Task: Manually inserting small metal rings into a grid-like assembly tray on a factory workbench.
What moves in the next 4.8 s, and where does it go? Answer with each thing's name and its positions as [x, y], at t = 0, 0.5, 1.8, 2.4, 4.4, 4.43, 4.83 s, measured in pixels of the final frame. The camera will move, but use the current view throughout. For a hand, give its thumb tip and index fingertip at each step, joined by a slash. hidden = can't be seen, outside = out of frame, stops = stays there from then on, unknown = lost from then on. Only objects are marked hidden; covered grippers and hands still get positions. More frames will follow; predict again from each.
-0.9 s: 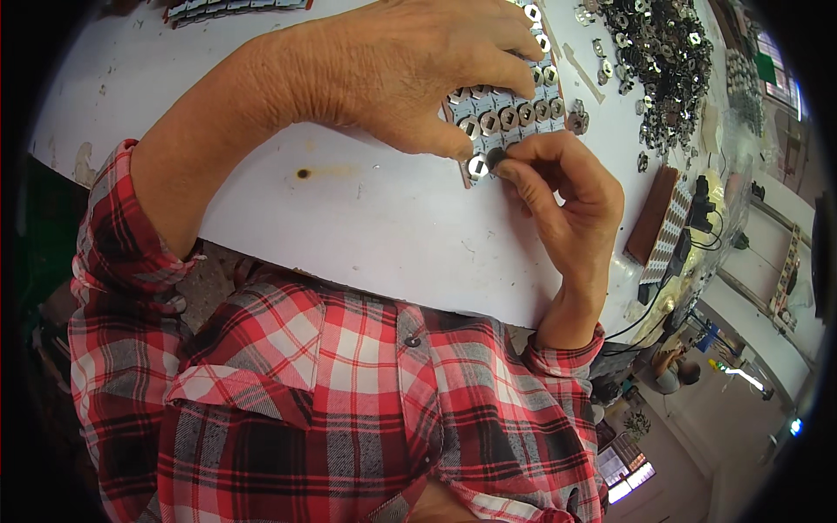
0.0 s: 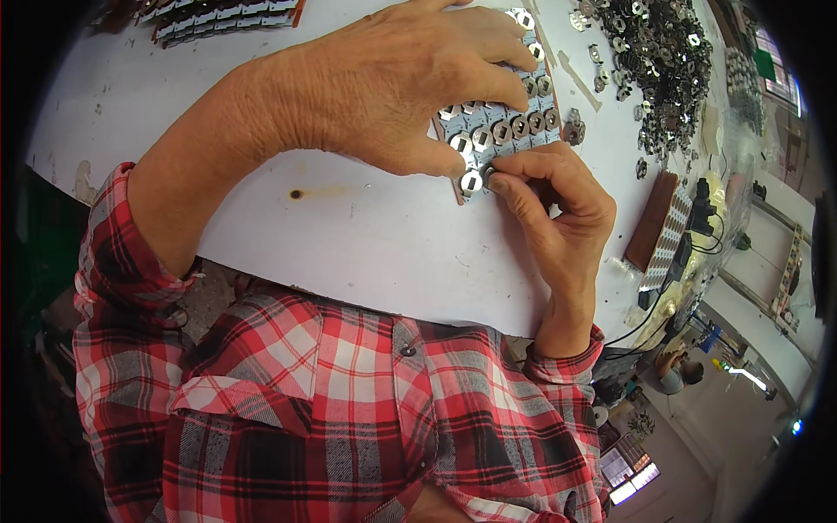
grid assembly tray: [497, 105] [497, 105] [497, 105] [520, 108] [487, 64] stops
shiny metal ring: [490, 174] [488, 174] [422, 74] stops
left hand: [459, 130]/[533, 91] [463, 151]/[533, 99] [422, 141]/[506, 100] [419, 133]/[519, 90] [608, 110]/[597, 98] [606, 107]/[596, 91] [612, 117]/[607, 102]
right hand: [495, 181]/[505, 168] [507, 174]/[514, 160] [679, 173]/[678, 174] [626, 150]/[634, 133] [626, 125]/[624, 114] [622, 125]/[622, 113] [635, 113]/[623, 113]

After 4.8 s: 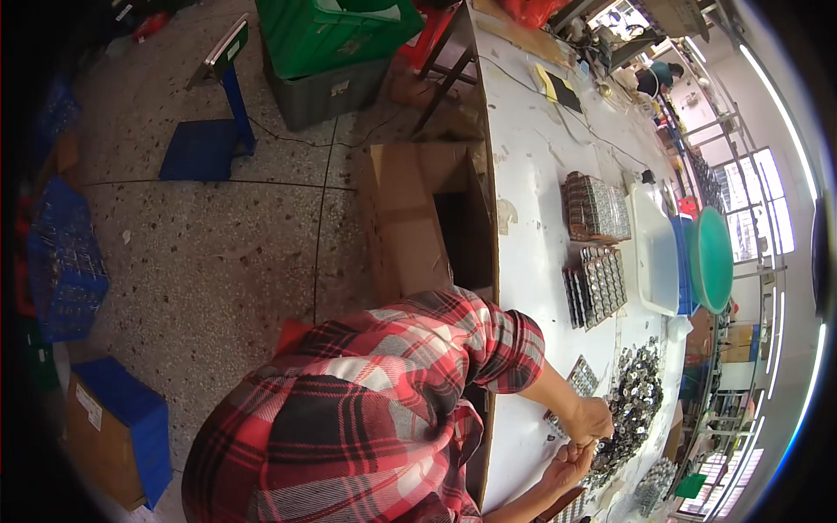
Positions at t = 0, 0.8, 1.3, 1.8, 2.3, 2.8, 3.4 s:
left hand: [581, 440]/[583, 433] [580, 425]/[578, 422] [581, 423]/[575, 425] [573, 429]/[577, 428] [582, 427]/[584, 428] [589, 414]/[589, 413] [580, 429]/[572, 430]
right hand: [593, 441]/[587, 440] [584, 434]/[577, 425] [577, 434]/[577, 429] [578, 435]/[578, 430] [582, 430]/[575, 426] [570, 435]/[560, 437] [579, 440]/[580, 434]

